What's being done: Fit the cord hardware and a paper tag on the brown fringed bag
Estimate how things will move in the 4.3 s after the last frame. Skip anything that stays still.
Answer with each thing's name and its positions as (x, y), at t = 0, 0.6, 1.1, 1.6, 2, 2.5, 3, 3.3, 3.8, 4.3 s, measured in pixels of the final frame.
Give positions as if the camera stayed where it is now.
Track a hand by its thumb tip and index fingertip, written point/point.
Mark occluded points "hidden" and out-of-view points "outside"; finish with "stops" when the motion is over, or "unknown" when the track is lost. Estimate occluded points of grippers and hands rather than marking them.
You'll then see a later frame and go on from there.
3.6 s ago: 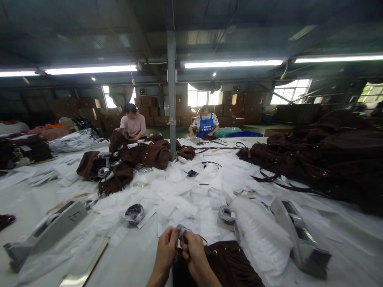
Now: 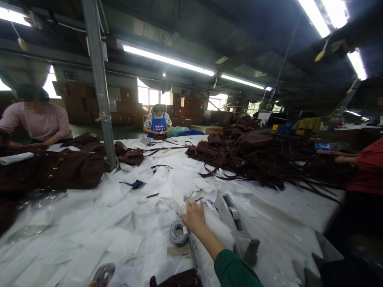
coiled strap in grey wrapping: hidden hidden hidden hidden (98, 275) (90, 275) (90, 278) (92, 276) (95, 277) (102, 275)
brown paper tag strip: hidden hidden hidden (181, 196) (109, 261) (111, 269) (102, 270) (103, 274) (105, 278) (104, 272)
right hand: (184, 214)/(187, 201) (190, 207)/(188, 206) (193, 197)/(196, 200) (182, 195)/(184, 202) (108, 266)/(115, 270) (107, 273)/(122, 254) (101, 280)/(109, 272) (105, 275)/(112, 284) stops

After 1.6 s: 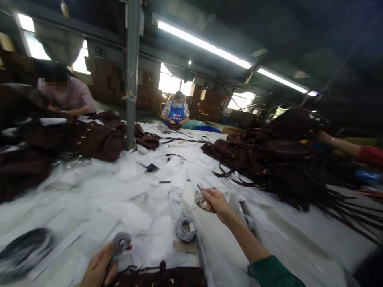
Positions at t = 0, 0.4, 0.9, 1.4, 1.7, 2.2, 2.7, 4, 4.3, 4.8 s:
coiled strap in grey wrapping: hidden (117, 242) (110, 239) (110, 242) (113, 242) (116, 244) (121, 243) (127, 242) (123, 244) (127, 245)
brown paper tag strip: (200, 191) (130, 235) (129, 241) (122, 239) (122, 243) (123, 247) (123, 241) (125, 242) (121, 244) (125, 242)
right hand: (203, 191)/(202, 198) (130, 239)/(134, 244) (127, 244)/(139, 230) (121, 248)/(126, 242) (125, 245)/(128, 254) (125, 247)/(128, 258) (125, 247)/(127, 256) (130, 242)/(125, 257) (126, 242)/(126, 258) (126, 245)/(129, 260)

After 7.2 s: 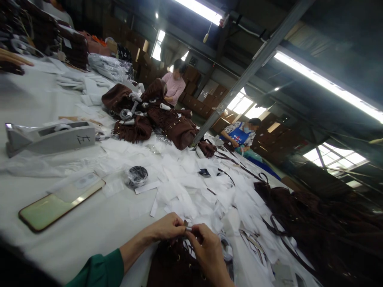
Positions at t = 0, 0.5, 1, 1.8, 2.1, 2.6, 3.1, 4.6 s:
left hand: (188, 230)/(179, 236) (190, 230)/(181, 240) (191, 224)/(184, 237) (189, 230)/(181, 238) (187, 234)/(176, 240) (188, 239)/(182, 241) (185, 236)/(178, 242) (181, 239)/(180, 243)
right hand: (189, 231)/(190, 234) (190, 234)/(187, 232) (187, 232)/(188, 223) (186, 229)/(189, 218) (185, 235)/(184, 223) (185, 229)/(194, 230) (190, 230)/(185, 232) (186, 232)/(185, 230)

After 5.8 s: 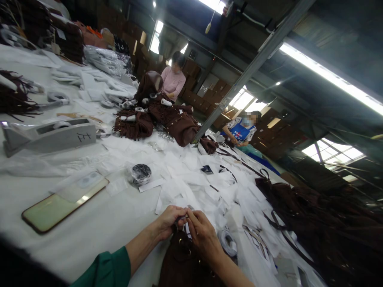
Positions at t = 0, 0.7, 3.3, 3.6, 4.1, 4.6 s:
coiled strap in grey wrapping: (184, 221) (189, 213) (194, 220) (195, 220) (196, 218) (194, 217)
brown paper tag strip: (185, 218) (190, 212) (197, 219) (198, 218) (198, 216) (195, 215)
left hand: (191, 209)/(187, 216) (190, 208)/(186, 216) (196, 221)/(189, 226) (196, 219)/(189, 227) (198, 220)/(190, 227) (193, 211)/(188, 224)
right hand: (190, 221)/(183, 211) (199, 219)/(193, 223) outside (211, 243)/(206, 249) (196, 219)/(195, 234) (194, 218)/(191, 230)

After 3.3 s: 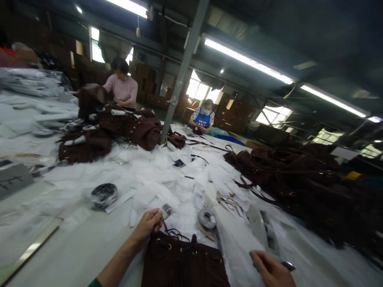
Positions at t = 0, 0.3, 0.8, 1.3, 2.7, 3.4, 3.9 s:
coiled strap in grey wrapping: (165, 212) (166, 212) (166, 209) (164, 209) (159, 209) (156, 208) (159, 206)
brown paper tag strip: (167, 210) (168, 209) (167, 207) (164, 207) (160, 206) (156, 205) (160, 204)
left hand: (165, 212)/(162, 219) (165, 210)/(163, 220) (166, 210)/(163, 219) (160, 205)/(160, 218) (156, 203)/(160, 213) (153, 201)/(156, 212) (154, 203)/(150, 200)
right hand: (250, 255)/(248, 259) (176, 224)/(174, 231) (163, 211)/(167, 224) (161, 210)/(164, 222) (159, 211)/(163, 214) (162, 209)/(165, 205) (153, 207)/(165, 195)

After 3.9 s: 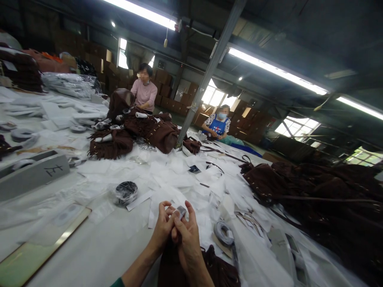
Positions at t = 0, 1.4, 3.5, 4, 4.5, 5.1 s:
coiled strap in grey wrapping: (181, 213) (170, 220) stops
brown fringed bag: (191, 269) outside hidden hidden (202, 269) outside
small white wrapping sheet: hidden hidden hidden (168, 192) (165, 184) outside
left hand: (176, 209)/(171, 205) (199, 250)/(201, 269) unknown
right hand: (177, 214)/(186, 203) (209, 258)/(201, 246) unknown

